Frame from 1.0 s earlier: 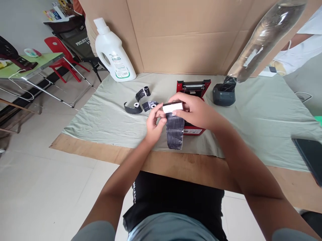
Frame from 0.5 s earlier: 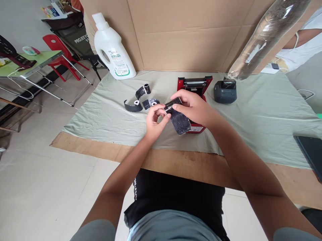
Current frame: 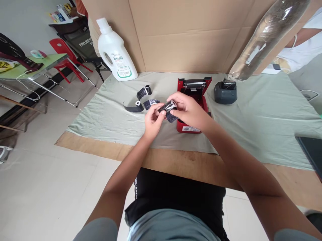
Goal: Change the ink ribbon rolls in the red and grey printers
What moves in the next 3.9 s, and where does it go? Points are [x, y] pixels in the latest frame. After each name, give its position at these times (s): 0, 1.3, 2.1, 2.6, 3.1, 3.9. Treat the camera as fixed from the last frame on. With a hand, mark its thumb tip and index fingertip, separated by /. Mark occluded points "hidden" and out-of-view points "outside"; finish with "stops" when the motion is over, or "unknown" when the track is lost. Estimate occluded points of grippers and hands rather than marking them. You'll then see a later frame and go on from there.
red printer: [193, 104] [193, 104] [193, 104] [193, 104] [193, 104] [194, 112]
black ribbon roll: [168, 108] [155, 106] [155, 96] stops
black ribbon roll: [151, 103] hidden [183, 104] [189, 107] [190, 108] [194, 118]
left hand: [166, 112]/[165, 106] [158, 108]/[155, 104] [181, 115]/[173, 112] [186, 125]/[190, 125] [187, 124]/[189, 125] [186, 124]/[189, 121]
right hand: [171, 112]/[169, 105] [151, 151]/[143, 146] [183, 114]/[183, 108] [190, 106]/[184, 102] [194, 109]/[188, 105] [197, 89]/[198, 103]

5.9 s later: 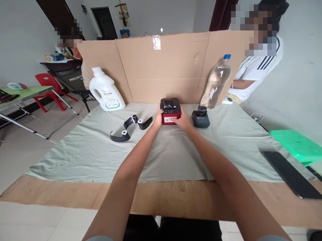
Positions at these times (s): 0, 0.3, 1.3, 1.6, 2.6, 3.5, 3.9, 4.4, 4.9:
small grey printer: [201, 118] [201, 118] [180, 144] stops
black ribbon roll: [202, 110] [202, 110] [182, 137] [182, 138] [182, 137] [183, 137] [183, 135] [181, 144] [183, 139]
left hand: [163, 109]/[163, 101] [163, 112]/[162, 109] [173, 146]/[177, 137] [172, 144]/[178, 136] unknown
right hand: [170, 118]/[175, 106] [177, 114]/[183, 105] [176, 153]/[186, 131] [175, 154]/[188, 130] [176, 151]/[191, 130] [176, 150]/[194, 129] [176, 149]/[193, 129] [190, 142]/[190, 132] [185, 138]/[187, 140]

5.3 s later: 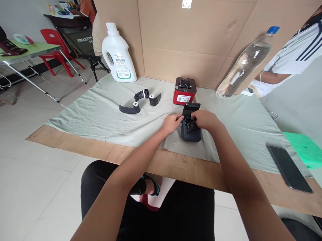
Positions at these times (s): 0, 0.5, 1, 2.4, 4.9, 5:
black ribbon roll: [135, 107] [135, 107] [135, 107] [135, 107] [190, 104] [200, 108]
black ribbon roll: [190, 123] [194, 114] [183, 111] [179, 112] [144, 101] [144, 101]
left hand: [183, 116]/[182, 121] [182, 112]/[183, 115] [181, 111]/[181, 103] [182, 120]/[180, 105] [182, 115]/[180, 111] [183, 117]/[182, 110]
right hand: [199, 122]/[192, 120] [198, 117]/[197, 114] [184, 109]/[184, 107] [183, 112]/[186, 115] [196, 101]/[198, 99] [207, 105]/[206, 105]

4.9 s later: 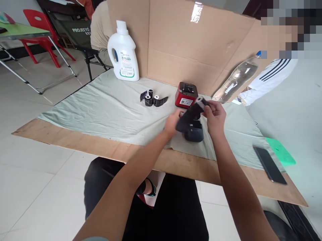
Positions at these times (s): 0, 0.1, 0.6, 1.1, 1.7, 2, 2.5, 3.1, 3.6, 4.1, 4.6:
small grey printer: [193, 131] [193, 131] [193, 131] [193, 131] [193, 128] [194, 129] [192, 129] [193, 127] [210, 107] stops
black ribbon roll: [197, 107] [205, 112] [198, 124] [195, 126] [196, 129] [199, 122] [199, 122] [199, 121] [215, 103] [214, 97] [212, 99]
left hand: [186, 117]/[184, 113] [187, 119]/[187, 113] [190, 126]/[193, 121] [192, 128]/[194, 125] [195, 147]/[198, 132] [191, 118]/[189, 119] [188, 123]/[187, 118] [190, 123]/[187, 119] [194, 137]/[196, 130] [198, 167]/[205, 158] [183, 97]/[181, 89]
right hand: [205, 105]/[204, 103] [212, 109]/[209, 110] [197, 120]/[194, 119] [196, 123]/[194, 120] [202, 116]/[197, 112] [198, 120]/[193, 117] [197, 124]/[199, 112] [185, 134]/[202, 125] [204, 112]/[214, 109] [200, 99]/[208, 92] [187, 99]/[196, 89]

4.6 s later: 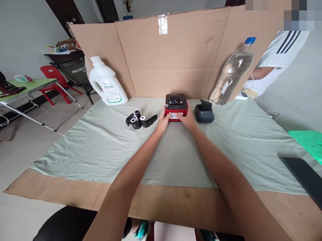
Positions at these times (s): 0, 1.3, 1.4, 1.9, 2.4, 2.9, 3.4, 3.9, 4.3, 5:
red printer: [176, 107] [177, 155] [177, 156] [177, 156] [175, 149] stops
black ribbon roll: hidden hidden hidden hidden [178, 162] [180, 152] [134, 176] [104, 146] [105, 144] [112, 158]
left hand: [171, 111]/[168, 103] [160, 176]/[163, 163] [160, 174]/[162, 161] [165, 166]/[167, 149] [169, 190]/[173, 179] [166, 192]/[172, 180] [123, 170]/[130, 149] [103, 148]/[110, 134] [107, 147]/[112, 134] [116, 170]/[112, 138]
right hand: [174, 113]/[184, 99] [179, 173]/[195, 148] [183, 172]/[192, 149] [189, 171]/[188, 151] [194, 166]/[185, 153] [182, 150]/[178, 152] [136, 170]/[129, 158] [108, 147]/[111, 139] [107, 143]/[112, 135] [115, 151]/[112, 136]

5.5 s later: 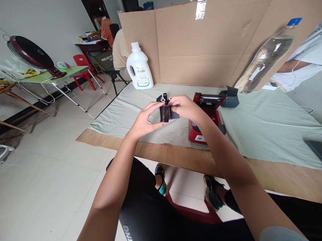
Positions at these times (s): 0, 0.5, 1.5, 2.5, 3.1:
black ribbon roll: [167, 113] [165, 110] [143, 99] stops
left hand: [168, 123]/[166, 103] [162, 117]/[163, 102] [143, 96]/[144, 100] [174, 99]/[169, 102] [173, 102]/[174, 99]
right hand: [172, 110]/[168, 108] [172, 107]/[169, 102] [146, 145]/[144, 141] [145, 145]/[141, 139] [144, 145]/[141, 140]

